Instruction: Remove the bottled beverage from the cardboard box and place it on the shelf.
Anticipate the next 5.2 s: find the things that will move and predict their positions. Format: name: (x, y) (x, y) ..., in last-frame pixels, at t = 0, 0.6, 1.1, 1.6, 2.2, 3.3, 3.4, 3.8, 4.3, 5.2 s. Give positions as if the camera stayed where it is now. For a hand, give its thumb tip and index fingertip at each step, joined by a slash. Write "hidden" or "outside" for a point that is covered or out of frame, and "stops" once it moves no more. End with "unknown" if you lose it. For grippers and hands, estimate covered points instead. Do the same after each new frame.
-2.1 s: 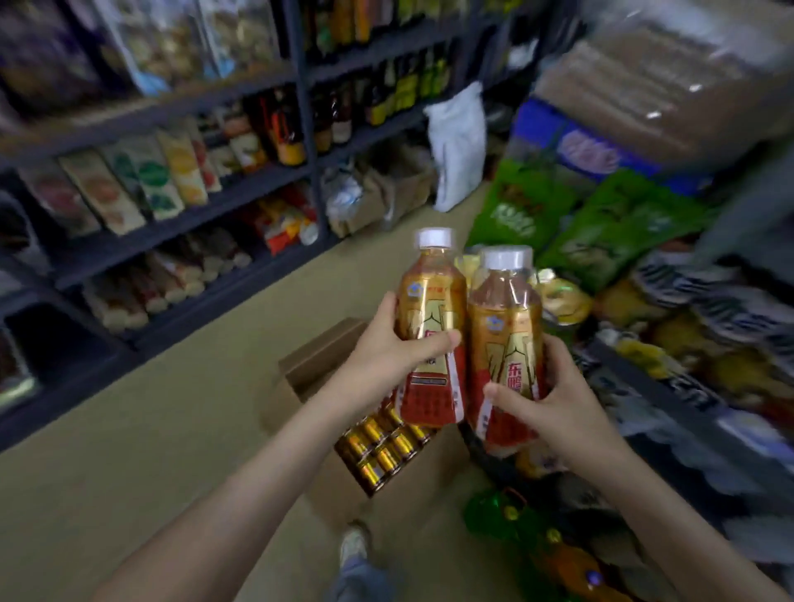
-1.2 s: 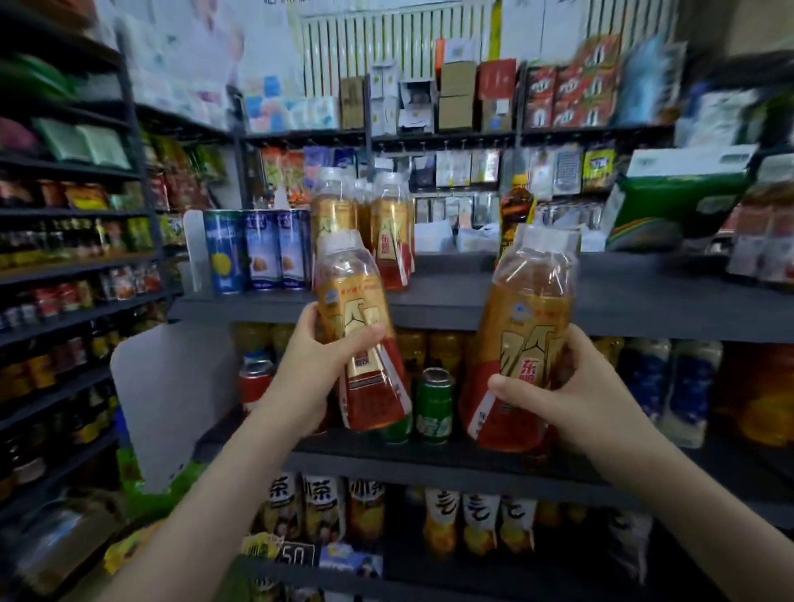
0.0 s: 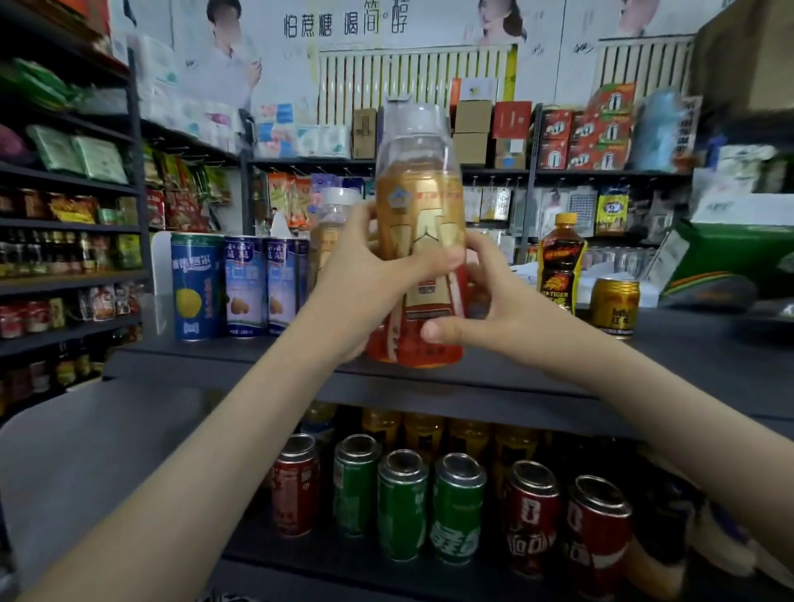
gold and red drink bottle with white cap: (419, 238) (488, 280) (468, 274) (459, 273) (458, 271) hidden hidden hidden hidden hidden
left hand: (461, 261)/(411, 208) (423, 316)/(409, 244) (433, 319)/(423, 246) (424, 347)/(438, 265) (422, 351)/(435, 273) outside outside unknown
right hand: (418, 322)/(431, 238) (469, 325)/(489, 290) (453, 319)/(477, 230) (459, 317)/(453, 244) (465, 312)/(457, 246) outside outside outside outside outside

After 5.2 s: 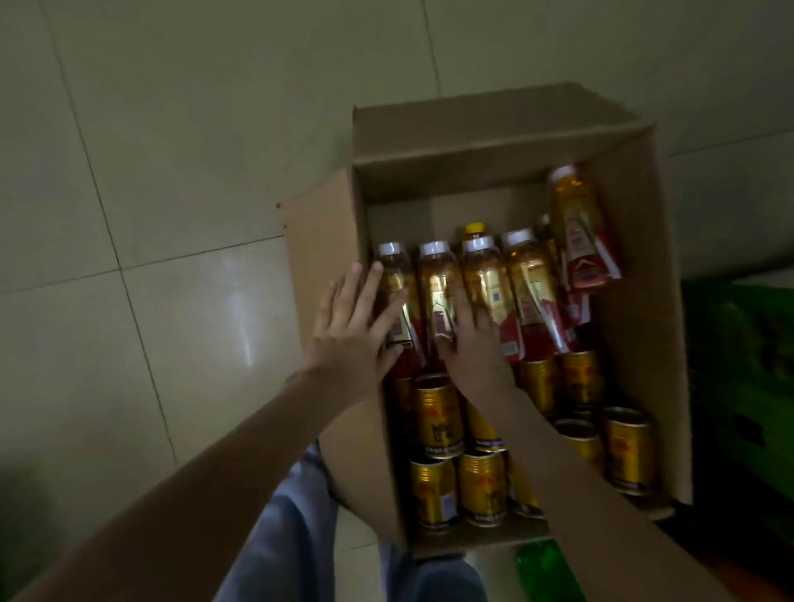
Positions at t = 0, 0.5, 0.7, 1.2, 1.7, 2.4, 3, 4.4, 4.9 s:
gold and red drink bottle with white cap: (442, 298) (442, 298) (443, 304) (460, 294) (420, 267) (357, 303) hidden hidden hidden
gold and red drink bottle with white cap: (491, 298) (491, 298) (491, 298) (491, 298) (491, 298) (474, 292) outside hidden hidden
left hand: (401, 342)/(395, 292) (395, 339)/(399, 294) (394, 340)/(396, 298) (428, 349)/(415, 287) (441, 321)/(401, 262) (380, 349)/(343, 310) unknown
right hand: (438, 335)/(461, 278) (418, 318)/(427, 232) (424, 315)/(414, 241) (438, 323)/(430, 273) (513, 241)/(548, 200) (445, 323)/(499, 276) unknown

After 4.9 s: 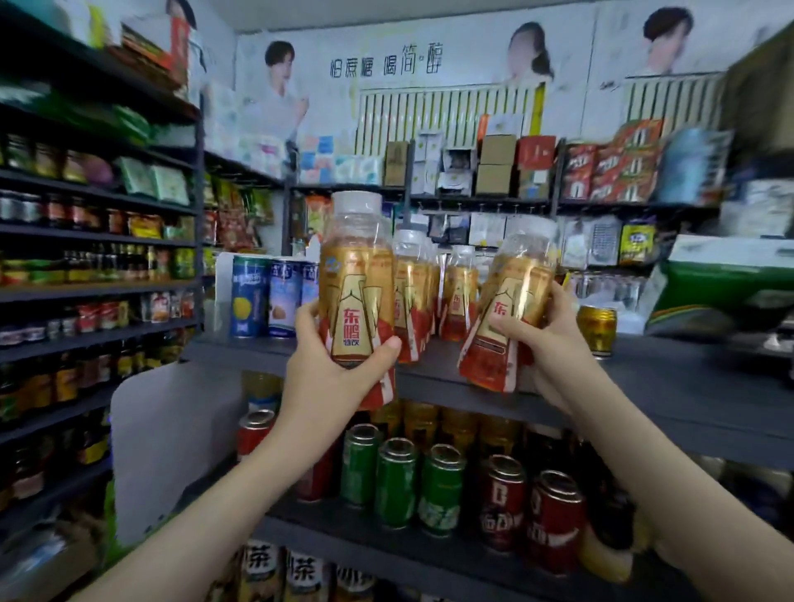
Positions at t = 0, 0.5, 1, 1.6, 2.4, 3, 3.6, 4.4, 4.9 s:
gold and red drink bottle with white cap: (357, 300) (345, 277) (358, 284) (432, 272) (465, 301) (454, 298) (450, 296) (417, 360) hidden
gold and red drink bottle with white cap: (511, 305) (473, 301) (458, 299) (460, 326) hidden hidden hidden hidden hidden
left hand: (393, 344)/(341, 301) (380, 313)/(333, 275) (389, 319)/(348, 282) (456, 315)/(409, 268) (426, 323)/(412, 264) (428, 330)/(414, 268) (430, 331)/(410, 272) outside outside
right hand: (487, 321)/(526, 276) (460, 320)/(476, 288) (447, 315)/(459, 297) (421, 294)/(422, 266) (452, 321)/(463, 299) (446, 333)/(483, 259) (449, 341)/(442, 283) outside outside

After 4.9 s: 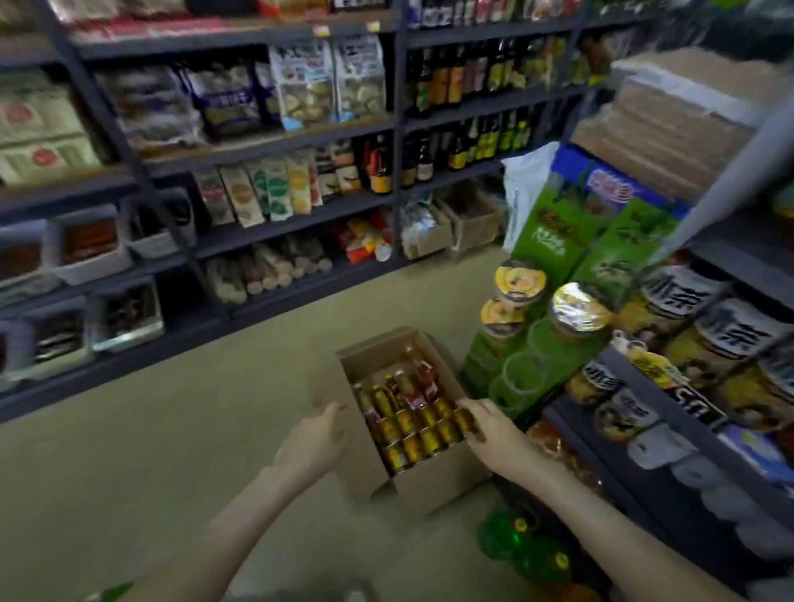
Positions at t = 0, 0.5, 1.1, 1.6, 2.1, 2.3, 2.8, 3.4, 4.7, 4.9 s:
gold and red drink bottle with white cap: (408, 389) (408, 389) (408, 389) (403, 383) (374, 375) (362, 382) (361, 386) (351, 303) hidden hidden
gold and red drink bottle with white cap: (423, 369) (423, 369) (423, 369) (423, 369) (423, 369) (423, 366) (415, 379) (379, 311) hidden hidden
left hand: (347, 426)/(345, 401) (353, 383)/(352, 371) (375, 413)/(368, 395) (381, 402)/(374, 390) (376, 367)/(373, 374) (366, 371)/(360, 385) (368, 377)/(359, 388) (357, 291)/(347, 302) unknown
right hand: (465, 429)/(455, 398) (458, 398)/(456, 380) (409, 399)/(412, 385) (399, 396)/(408, 376) (388, 361)/(386, 361) (414, 367)/(425, 356) (399, 371)/(412, 371) (378, 302)/(378, 302) unknown

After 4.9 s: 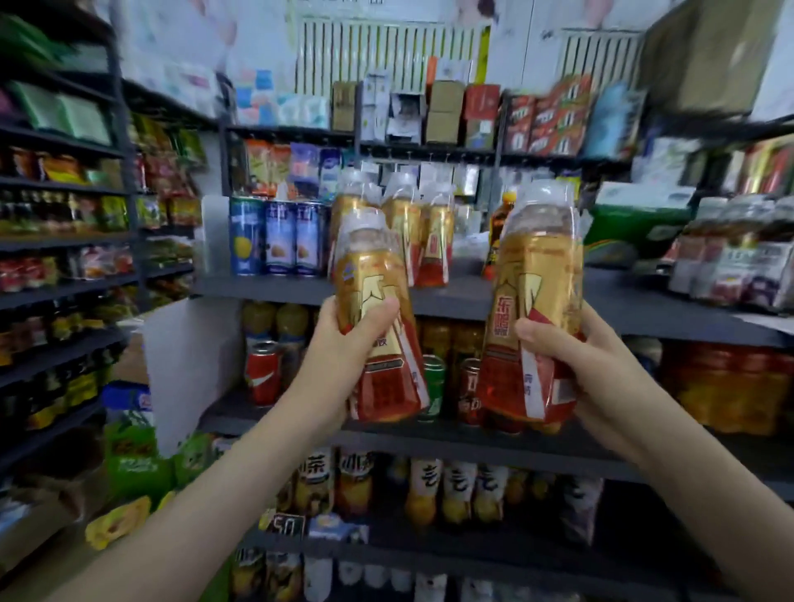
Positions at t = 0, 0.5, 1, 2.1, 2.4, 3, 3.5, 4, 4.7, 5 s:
gold and red drink bottle with white cap: (377, 318) (383, 244) (361, 232) (373, 239) (387, 228) (494, 224) (486, 236) (474, 236) (470, 234) (467, 232)
gold and red drink bottle with white cap: (533, 308) (530, 250) (443, 235) (449, 238) (443, 237) stops
left hand: (397, 305)/(380, 294) (410, 232)/(378, 226) (379, 222)/(361, 217) (390, 230)/(368, 223) (405, 222)/(383, 210) (492, 195)/(494, 190) (466, 249)/(474, 195) (451, 278)/(460, 223) (444, 274)/(457, 221) (443, 273)/(457, 220)
right hand: (519, 334)/(514, 295) (518, 262)/(528, 244) (439, 249)/(444, 228) (445, 257)/(445, 238) (436, 255)/(440, 235) (488, 262)/(517, 190) (477, 272)/(494, 203) (469, 273)/(479, 208) (456, 270)/(471, 212) (452, 269)/(465, 211)

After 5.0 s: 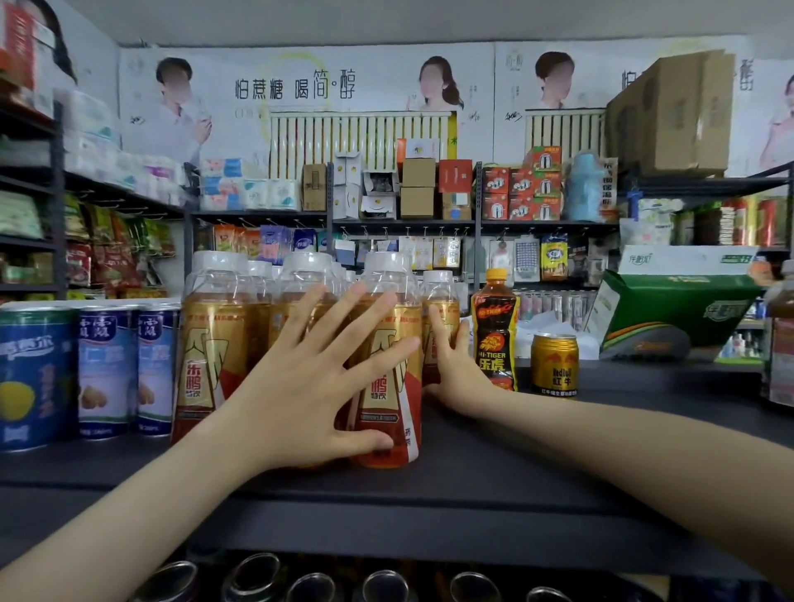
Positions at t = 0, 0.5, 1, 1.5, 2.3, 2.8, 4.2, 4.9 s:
left hand: (391, 430)/(409, 327) (394, 429)/(410, 328) (414, 421)/(414, 353) outside unknown
right hand: (424, 386)/(433, 300) (432, 385)/(432, 301) (503, 420)/(494, 354) outside unknown

